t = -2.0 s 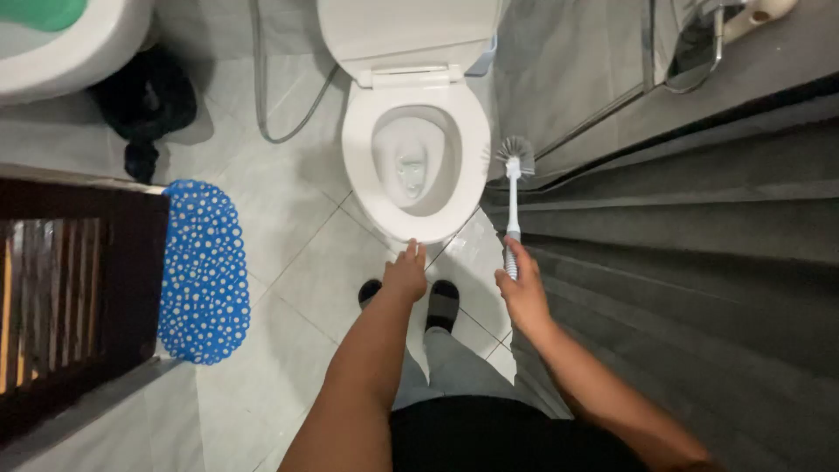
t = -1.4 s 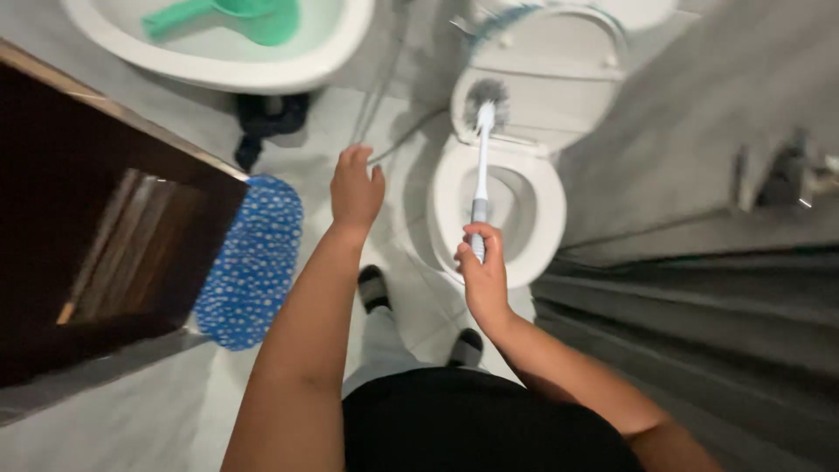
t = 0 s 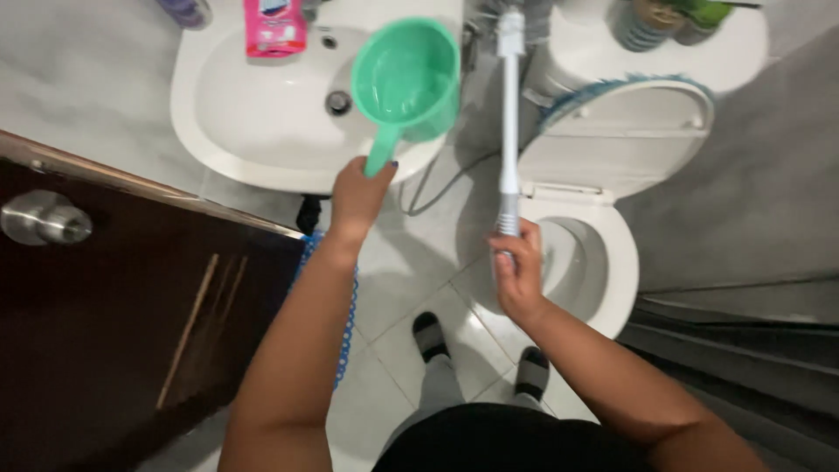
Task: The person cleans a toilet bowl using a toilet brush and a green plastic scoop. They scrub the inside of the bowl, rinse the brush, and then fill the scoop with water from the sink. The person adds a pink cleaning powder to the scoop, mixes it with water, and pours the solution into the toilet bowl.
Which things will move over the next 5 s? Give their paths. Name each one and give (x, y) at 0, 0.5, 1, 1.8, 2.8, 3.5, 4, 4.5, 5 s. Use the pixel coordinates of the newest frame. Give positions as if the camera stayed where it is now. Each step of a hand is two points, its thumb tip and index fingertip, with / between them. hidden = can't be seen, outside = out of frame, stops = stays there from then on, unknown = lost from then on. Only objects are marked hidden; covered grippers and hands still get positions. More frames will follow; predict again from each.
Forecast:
white toilet brush with grey bristles: (510, 125) (657, 284) (682, 312) (623, 341) (612, 275) (610, 266) (582, 281) (568, 287) (574, 316)
green plastic scoop: (405, 84) (619, 242) (650, 258) (659, 264) (638, 254) (596, 243) (585, 238) (586, 247) (594, 261)
left hand: (393, 164)/(380, 172) (574, 289)/(552, 284) (610, 295)/(591, 299) (607, 316)/(591, 316) (594, 291)/(584, 299) (552, 288)/(536, 294) (540, 283)/(527, 287) (543, 290)/(528, 297) (551, 302)/(537, 308)
right hand: (498, 253)/(494, 241) (665, 356)/(677, 329) (693, 371)/(695, 349) (653, 409)/(652, 375) (615, 318)/(619, 298) (607, 318)/(614, 294) (588, 318)/(595, 298) (591, 321)/(580, 296) (589, 357)/(584, 330)

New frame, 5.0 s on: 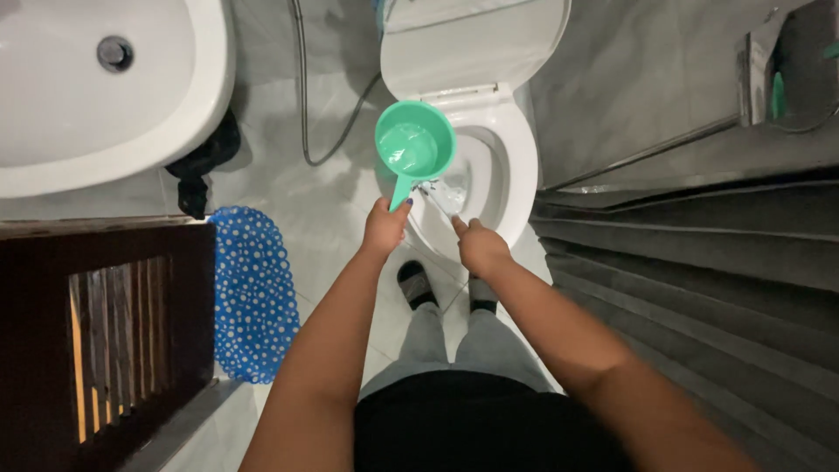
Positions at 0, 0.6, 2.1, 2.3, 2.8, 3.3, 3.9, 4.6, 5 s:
white toilet brush with grey bristles: (442, 207) (489, 265) (573, 326) (595, 276) (583, 267) (603, 219) (615, 170) (601, 154) (581, 144)
green plastic scoop: (413, 144) (453, 187) (502, 263) (493, 266) (496, 259) (508, 243) (556, 211) (550, 204) (507, 192)
left hand: (411, 202)/(401, 212) (449, 243)/(439, 252) (504, 305)/(488, 309) (499, 305)/(491, 313) (502, 305)/(493, 314) (529, 291)/(520, 299) (580, 263)/(567, 272) (577, 253)/(563, 264) (533, 244)/(520, 254)
right hand: (464, 244)/(456, 218) (520, 310)/(507, 284) (596, 359)/(588, 332) (614, 323)/(608, 298) (601, 303)/(597, 284) (634, 256)/(624, 231) (642, 203)/(633, 184) (631, 196)/(621, 169) (592, 185)/(592, 157)

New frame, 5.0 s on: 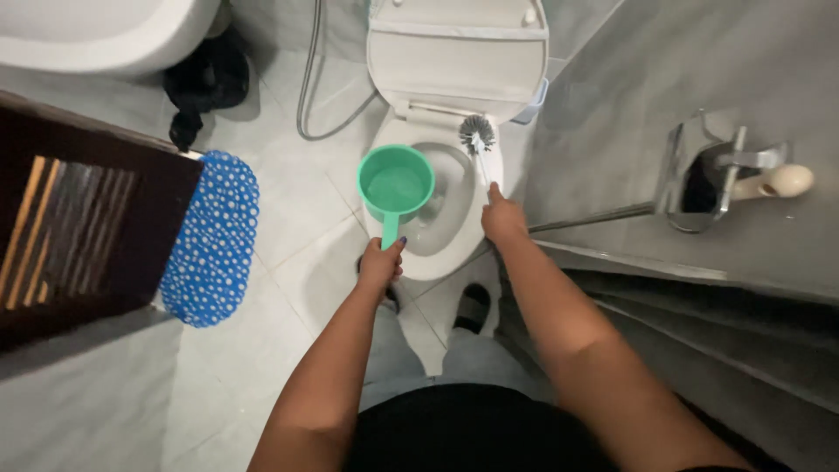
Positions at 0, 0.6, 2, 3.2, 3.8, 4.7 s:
white toilet brush with grey bristles: (485, 165) (397, 170) (390, 143) (441, 29) (427, 9) (402, 36)
green plastic scoop: (395, 185) (312, 138) (303, 104) (334, 79) stops
left hand: (404, 240)/(395, 248) (306, 193)/(299, 198) (305, 147)/(310, 147) (329, 123)/(325, 128) (334, 120)/(334, 125) (334, 122)/(333, 131)
right hand: (485, 206)/(494, 181) (397, 217)/(408, 196) (396, 183)/(411, 158) (464, 95)/(470, 68) (448, 78)/(456, 55) (434, 85)/(440, 67)

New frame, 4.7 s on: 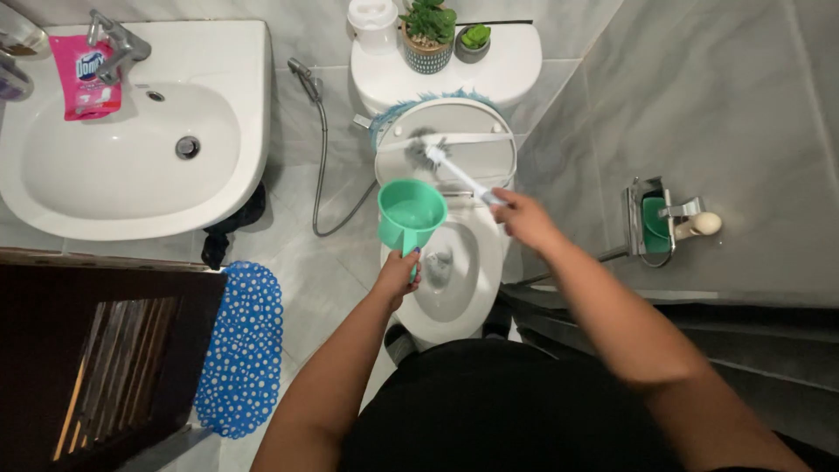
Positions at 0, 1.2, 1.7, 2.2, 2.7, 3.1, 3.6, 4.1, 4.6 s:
white toilet brush with grey bristles: (464, 178) (448, 194) (438, 200) (500, 223) (484, 223) (475, 225) (475, 204) (450, 216) (450, 235)
green plastic scoop: (410, 216) (407, 228) (409, 231) (406, 237) (406, 237) (404, 241) (410, 244) stops
left hand: (418, 251)/(416, 257) (417, 263)/(415, 273) (418, 268)/(415, 280) (417, 276)/(411, 283) (415, 278)/(411, 286) (413, 279)/(410, 287) (416, 283)/(413, 291) stops
right hand: (497, 211)/(495, 194) (470, 215)/(471, 209) (462, 228)/(464, 214) (497, 250)/(506, 233) (477, 257)/(489, 235) (487, 256)/(488, 238) (498, 231)/(498, 215) (474, 241)/(476, 225) (466, 266)/(465, 247)

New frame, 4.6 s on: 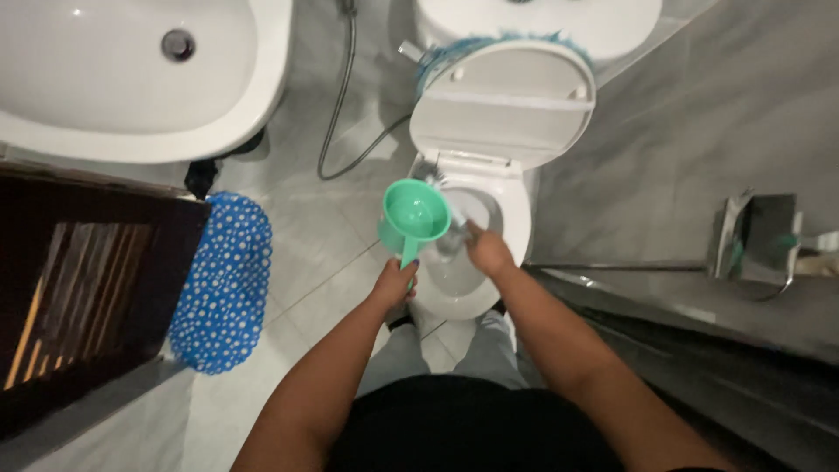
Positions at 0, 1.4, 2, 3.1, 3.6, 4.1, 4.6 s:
white toilet brush with grey bristles: (454, 210) (579, 271) (507, 305) (492, 322) (481, 320) (496, 322) (504, 291)
green plastic scoop: (414, 219) (507, 286) (466, 291) (429, 276) (432, 268) (430, 256) (440, 262)
left hand: (417, 261)/(412, 267) (511, 332)/(504, 335) (475, 355)/(463, 346) (437, 336)/(434, 335) (438, 326)/(435, 326) (436, 314)/(433, 316) (433, 315)/(436, 321)
right hand: (466, 244)/(467, 224) (595, 306)/(597, 289) (526, 335)/(527, 319) (517, 344)/(506, 326) (504, 340)/(494, 326) (519, 330)/(514, 322) (519, 302)/(519, 294)

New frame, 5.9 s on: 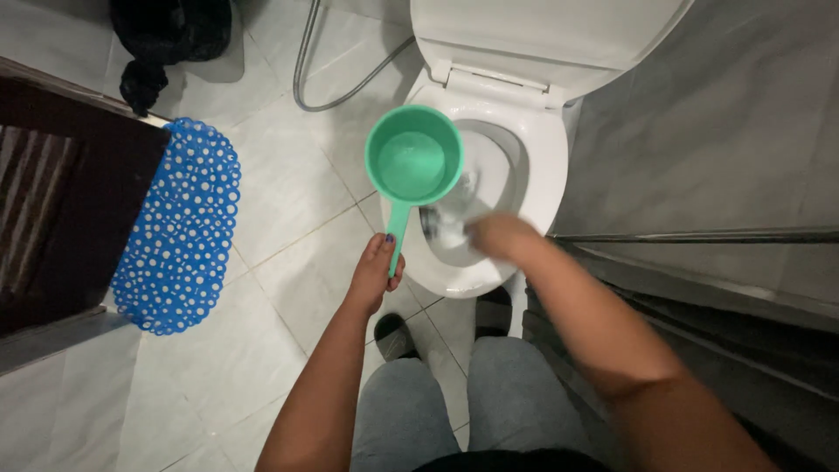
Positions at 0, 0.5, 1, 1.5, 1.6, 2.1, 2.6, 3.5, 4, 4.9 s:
white toilet brush with grey bristles: (458, 231) (484, 239) (451, 231) (484, 223) (485, 208) (472, 290) (458, 323) (443, 95) hidden outside
green plastic scoop: (413, 160) (411, 164) (420, 179) (366, 164) (369, 176) (375, 243) (350, 234) outside hidden outside
left hand: (389, 237)/(397, 244) (387, 237)/(393, 248) (407, 246)/(403, 253) (373, 247)/(376, 258) (379, 260)/(381, 267) (388, 324)/(389, 323) (337, 376)/(323, 355) (213, 209)/(232, 216) outside (301, 88)/(320, 103)
right hand: (477, 241)/(469, 234) (509, 251)/(501, 241) (469, 242)/(466, 233) (506, 253)/(496, 230) (504, 252)/(503, 223) (488, 344)/(477, 297) (474, 389)/(462, 323) (420, 320)/(416, 228) outside (394, 90)/(463, 11)

